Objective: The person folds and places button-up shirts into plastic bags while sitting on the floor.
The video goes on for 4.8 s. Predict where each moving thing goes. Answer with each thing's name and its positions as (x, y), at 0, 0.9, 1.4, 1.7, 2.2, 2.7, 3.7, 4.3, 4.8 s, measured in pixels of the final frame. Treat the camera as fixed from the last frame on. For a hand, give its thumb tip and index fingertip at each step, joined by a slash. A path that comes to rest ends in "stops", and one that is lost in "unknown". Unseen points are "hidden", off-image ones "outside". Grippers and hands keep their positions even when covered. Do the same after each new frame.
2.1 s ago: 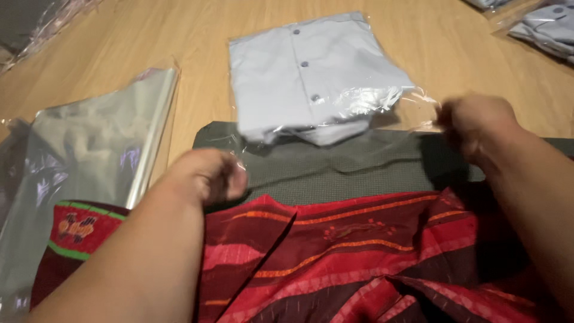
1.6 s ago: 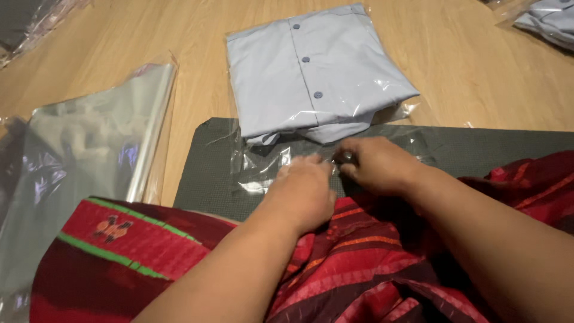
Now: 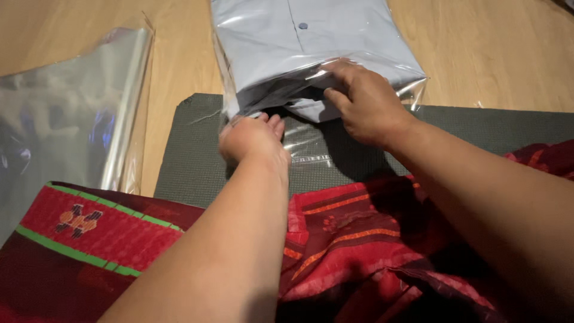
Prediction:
light blue button-up shirt in clear plastic bag: (312, 47) (316, 58) (312, 57) (316, 58) (309, 58) (302, 58) (303, 63) (303, 69) (306, 74)
left hand: (237, 120)/(254, 117) (243, 97)/(239, 91) (240, 102)/(245, 97) (242, 105)/(247, 94) (246, 110)/(251, 95) (258, 106)/(241, 116) (265, 99)/(222, 134) (239, 139)/(238, 141) (210, 105)/(202, 116)
right hand: (328, 93)/(318, 75) (280, 124)/(265, 116) (264, 117)/(269, 117) (273, 123)/(276, 126) (263, 114)/(263, 113) (295, 123)/(282, 105) (291, 135)/(279, 101) (350, 118)/(384, 86) (424, 70)/(430, 79)

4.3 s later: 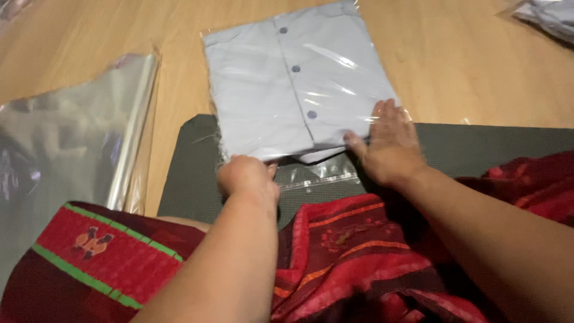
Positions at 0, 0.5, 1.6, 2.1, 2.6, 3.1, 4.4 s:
light blue button-up shirt in clear plastic bag: (300, 92) (303, 96) (304, 68) (308, 70) (310, 73) (302, 69) (301, 73)
left hand: (240, 158)/(239, 159) (213, 128)/(205, 137) (223, 165)/(228, 161) (241, 162)/(243, 150) (232, 157)/(243, 158) (221, 161)/(234, 159) (322, 178)/(313, 167)
right hand: (346, 137)/(378, 106) (413, 93)/(420, 100) (404, 122)/(414, 103) (231, 165)/(231, 161) (239, 167)/(242, 162) (252, 185)/(256, 178) (426, 114)/(422, 120)

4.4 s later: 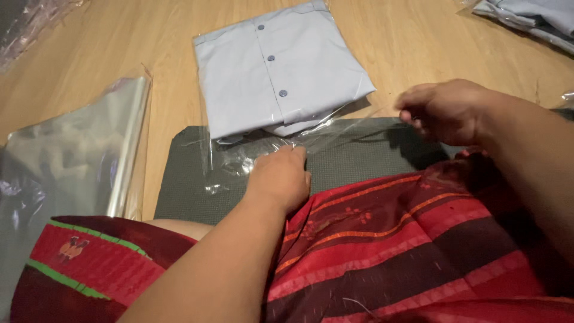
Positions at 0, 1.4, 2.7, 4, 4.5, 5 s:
light blue button-up shirt in clear plastic bag: (280, 79) (283, 73) (283, 81) (283, 85) stops
left hand: (307, 174)/(298, 165) (245, 133)/(248, 123) (213, 174)/(217, 128) (191, 158)/(194, 162) (205, 150)/(211, 156) (201, 154)/(190, 151)
right hand: (398, 106)/(395, 112) (427, 87)/(427, 92) (397, 125)/(379, 90) (388, 96)/(388, 101) (386, 97)/(383, 105) (387, 106)/(389, 103)

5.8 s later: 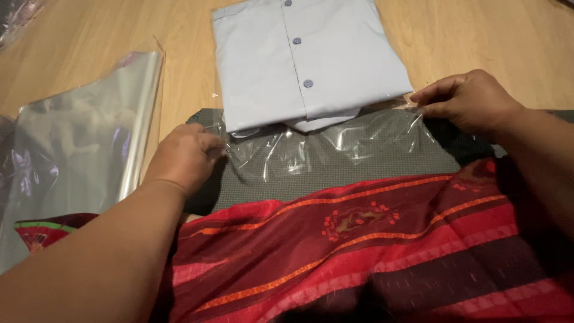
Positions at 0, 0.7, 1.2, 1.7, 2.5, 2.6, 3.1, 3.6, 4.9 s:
left hand: (219, 149)/(222, 147) (221, 150)/(221, 158) (219, 157)/(219, 158) (217, 160)/(222, 159) (219, 153)/(219, 151) (216, 152)/(217, 153) (212, 139)/(212, 142) (213, 136)/(212, 142) (205, 136)/(196, 142)
right hand: (419, 112)/(415, 101) (414, 116)/(410, 108) (415, 82)/(418, 79) (447, 112)/(448, 99) (425, 103)/(425, 102) (431, 103)/(430, 101) (430, 87)/(435, 93) (430, 74)/(434, 83) (430, 100)/(445, 104)

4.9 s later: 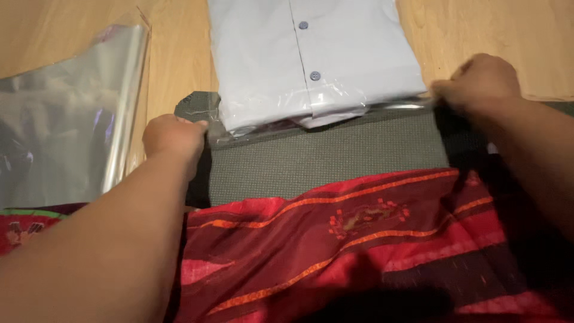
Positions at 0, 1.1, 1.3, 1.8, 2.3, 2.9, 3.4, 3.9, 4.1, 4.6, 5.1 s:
light blue button-up shirt in clear plastic bag: (314, 59) (269, 9) (288, 68) (291, 68) (309, 76) (317, 83) (325, 84) (328, 91) (336, 81) (489, 41) outside
left hand: (197, 122)/(188, 130) (200, 4)/outside (201, 97)/(227, 113) (239, 102)/(252, 117) (230, 116)/(227, 129) (236, 116)/(233, 133) (249, 131)/(245, 137) (260, 118)/(252, 131) (275, 97)/(261, 107) (466, 6)/(437, 13) outside
right hand: (437, 89)/(453, 95) (386, 71)/(354, 99) (375, 96)/(390, 94) (367, 104)/(367, 107) (391, 106)/(392, 102) (376, 108)/(391, 97) (391, 101)/(387, 114) (377, 123)/(385, 100) (414, 104)/(428, 80) outside outside

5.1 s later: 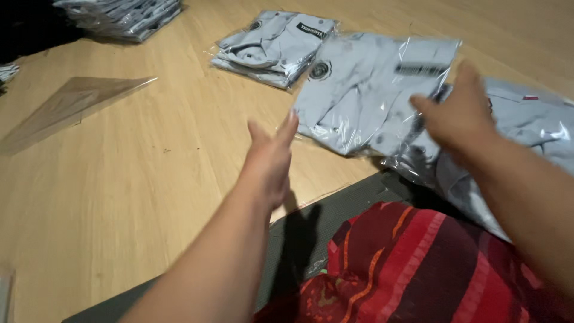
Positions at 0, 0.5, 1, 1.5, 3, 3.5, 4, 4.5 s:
left hand: (295, 111)/(245, 124) (226, 228)/(223, 226) outside/(177, 308) (190, 319)/(177, 297) (227, 292)/(220, 270) (281, 287)/(264, 290) outside (327, 275)/(322, 268)
right hand: (413, 98)/(455, 71) (309, 213)/(307, 188) outside/(254, 296) (257, 303)/(266, 263) (267, 304)/(297, 301) outside/(298, 304) outside (347, 305)/(349, 290)

